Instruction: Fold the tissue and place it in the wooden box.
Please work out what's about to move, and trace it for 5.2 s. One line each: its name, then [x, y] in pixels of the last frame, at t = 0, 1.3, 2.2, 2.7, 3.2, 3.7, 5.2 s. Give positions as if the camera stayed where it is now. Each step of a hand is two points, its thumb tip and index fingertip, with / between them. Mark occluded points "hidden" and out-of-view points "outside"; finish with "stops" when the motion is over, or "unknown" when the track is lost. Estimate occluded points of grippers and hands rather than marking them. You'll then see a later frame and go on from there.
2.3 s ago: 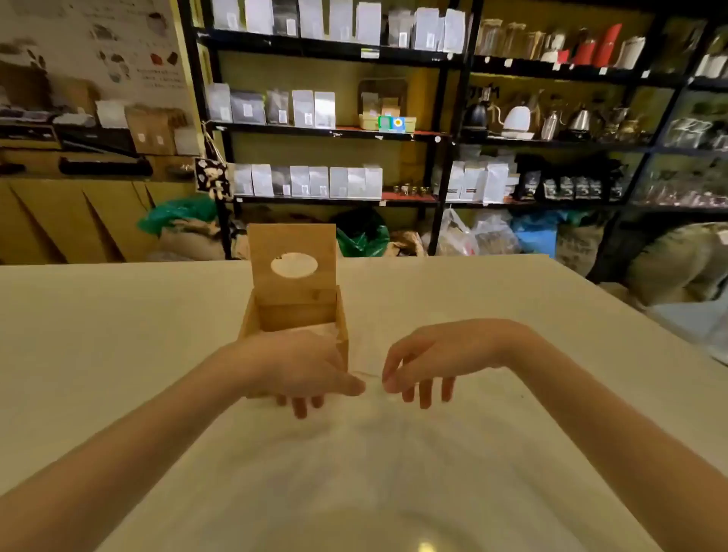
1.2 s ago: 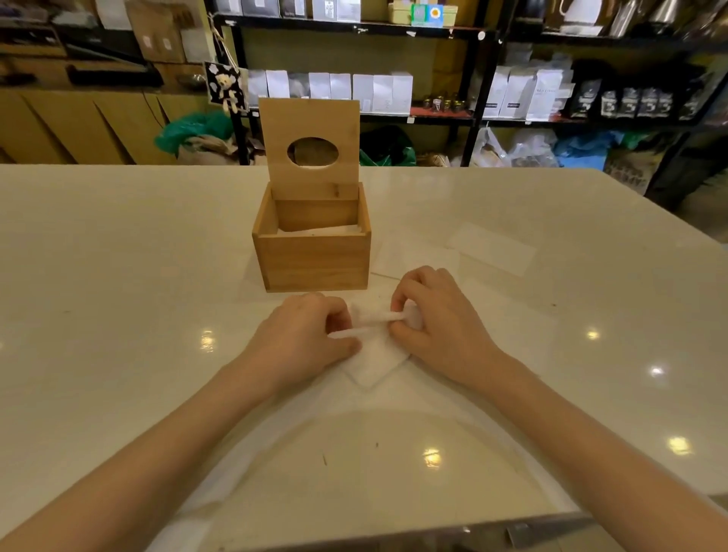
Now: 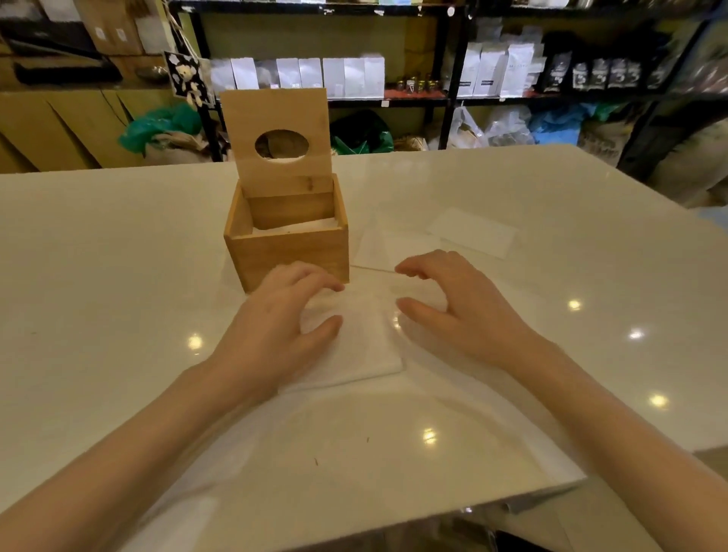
white tissue: hidden [494, 290] [332, 339] [333, 346] [339, 348] [339, 348] hidden
white tissue: [394, 249] [394, 249] [394, 249] [394, 249] [394, 249] [428, 258] [333, 330]
left hand: [345, 313]/[348, 284] [466, 249]/[469, 252] [298, 318]/[303, 317] [292, 326]/[292, 324] [301, 325]/[315, 316] [404, 261]/[417, 228] [297, 307]/[309, 310]
right hand: [399, 296]/[394, 265] [535, 271]/[529, 269] [367, 299]/[360, 293] [363, 304]/[360, 299] [362, 318]/[361, 321] [424, 270]/[412, 248] [367, 295]/[363, 302]

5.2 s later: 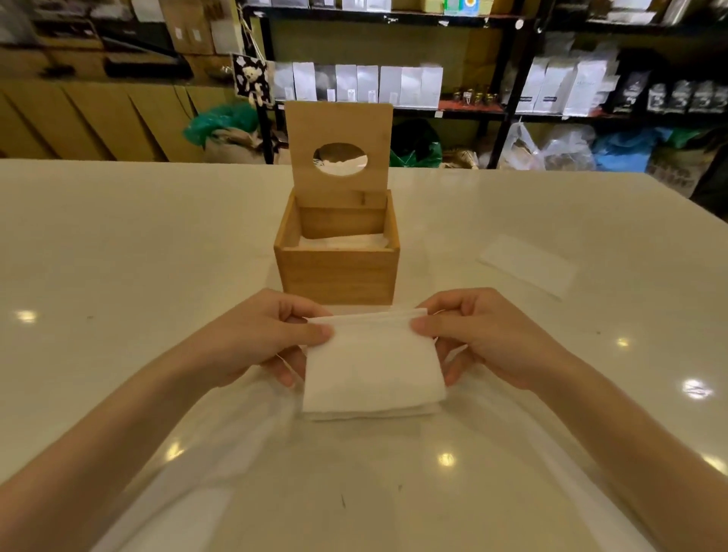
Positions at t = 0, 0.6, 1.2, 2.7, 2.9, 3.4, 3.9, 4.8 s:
white tissue: [372, 361] [374, 383] [374, 383] [374, 383] [374, 383] hidden hidden hidden
white tissue: [528, 265] [528, 265] [528, 265] [479, 281] [420, 321] [373, 373] [368, 379] [365, 370]
left hand: [337, 331]/[349, 336] [341, 334]/[346, 309] [520, 266]/[543, 241] [461, 245]/[466, 264] [393, 302]/[400, 310] [336, 358]/[345, 334] [337, 337]/[340, 306] [335, 342]/[339, 311]
right hand: [412, 328]/[406, 334] [402, 339]/[398, 327] [565, 245]/[556, 231] [532, 251]/[513, 256] [464, 304]/[449, 309] [407, 350]/[410, 345] [400, 347]/[387, 313] [389, 340]/[379, 314]

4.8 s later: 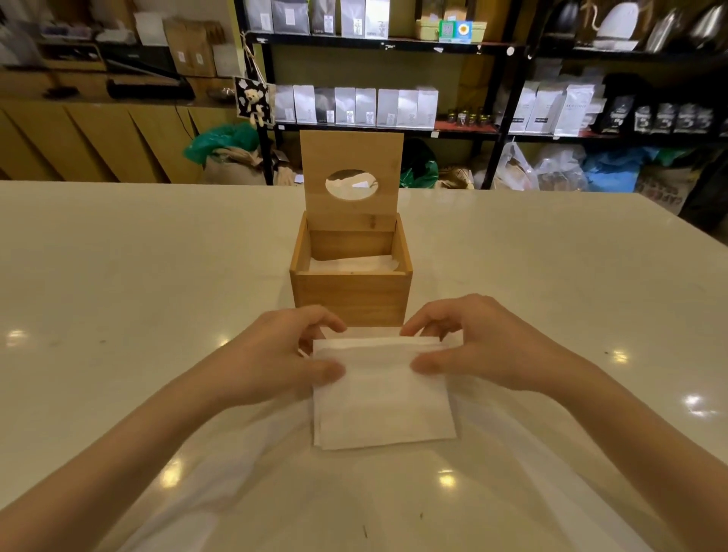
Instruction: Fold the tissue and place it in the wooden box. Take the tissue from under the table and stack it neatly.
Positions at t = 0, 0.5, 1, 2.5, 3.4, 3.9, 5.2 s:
white tissue: [382, 393] [356, 261] [356, 256] [355, 273] [357, 262] stops
left hand: [352, 365]/[355, 334] [326, 233]/[317, 239] [322, 235]/[313, 238] [325, 238]/[319, 270] [337, 227]/[317, 272] [356, 228]/[341, 187] outside
right hand: [406, 362]/[394, 336] [387, 235]/[396, 234] [382, 230]/[385, 231] [393, 255]/[382, 263] [385, 243]/[395, 279] [384, 227]/[393, 198] outside

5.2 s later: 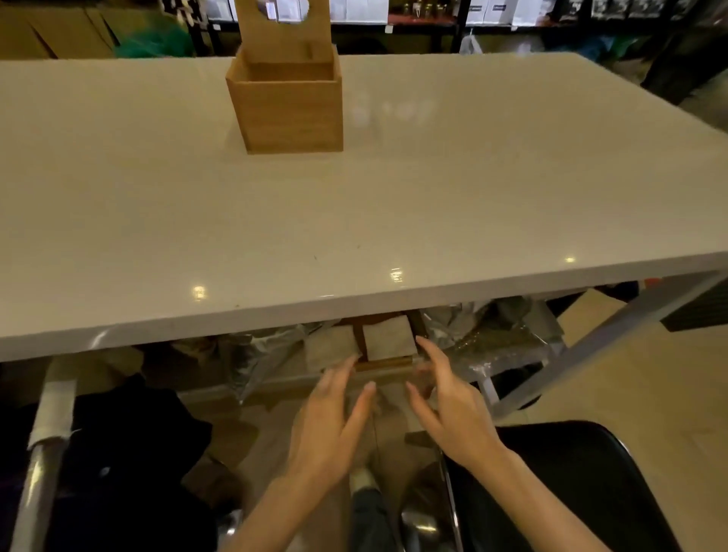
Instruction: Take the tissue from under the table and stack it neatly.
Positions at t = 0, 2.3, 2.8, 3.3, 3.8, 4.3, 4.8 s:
stack of white tissues: [330, 346] [347, 398] [282, 387] [275, 220] [278, 187] stops
stack of white tissues: [389, 338] [419, 374] [456, 331] [406, 204] [395, 188] [404, 128] [295, 56]
left hand: [375, 379]/[362, 343] [351, 376]/[353, 368] [304, 356]/[323, 350] [296, 200]/[306, 206] [345, 148]/[347, 132] [380, 122]/[387, 125] [263, 33]/[288, 67]
right hand: [402, 387]/[410, 335] [417, 350]/[411, 346] [441, 295]/[426, 294] [381, 179]/[395, 185] [369, 171]/[359, 160] [392, 102]/[380, 89] [343, 26]/[320, 59]

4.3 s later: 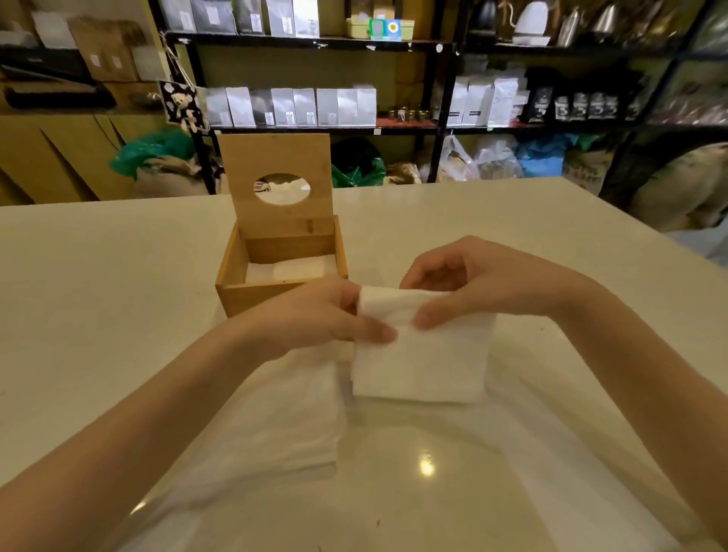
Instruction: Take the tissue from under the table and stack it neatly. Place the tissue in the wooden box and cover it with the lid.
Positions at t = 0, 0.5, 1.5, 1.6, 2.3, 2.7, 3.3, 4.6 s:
stack of white tissues: [273, 421] [273, 421] [273, 421] [273, 421] [266, 478] [263, 448] hidden hidden
stack of white tissues: [423, 345] [295, 302] [260, 404] [260, 404] [273, 410] [268, 377] [269, 238] [290, 264]
left hand: [394, 336]/[401, 329] [256, 307]/[286, 300] [230, 371]/[240, 328] [219, 398]/[251, 340] [245, 416]/[256, 398] [230, 389]/[249, 355] [233, 217]/[239, 224] [275, 250]/[256, 269]
right hand: [410, 323]/[394, 303] [355, 283]/[324, 290] [307, 356]/[316, 314] [297, 375]/[290, 330] [291, 415]/[298, 392] [298, 383]/[297, 347] [292, 221]/[308, 226] [316, 246]/[319, 260]

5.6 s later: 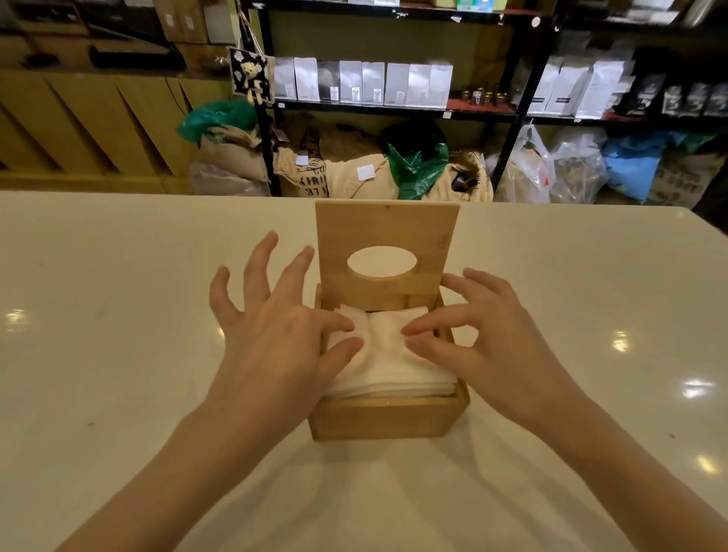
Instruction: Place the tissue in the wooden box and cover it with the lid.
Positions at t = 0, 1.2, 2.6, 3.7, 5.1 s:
wooden lid with oval hole: [383, 258] [383, 258] [383, 258] [382, 354] [379, 340]
stack of white tissues: [386, 353] [381, 357] [378, 375] stops
left hand: [371, 330]/[357, 326] [334, 368]/[326, 338] [375, 268]/[357, 183] [362, 406]/[356, 342] [376, 362]/[361, 276]
right hand: [404, 331]/[393, 318] [423, 374]/[421, 332] [419, 251]/[433, 178] [425, 391]/[415, 342] [350, 336]/[353, 343]

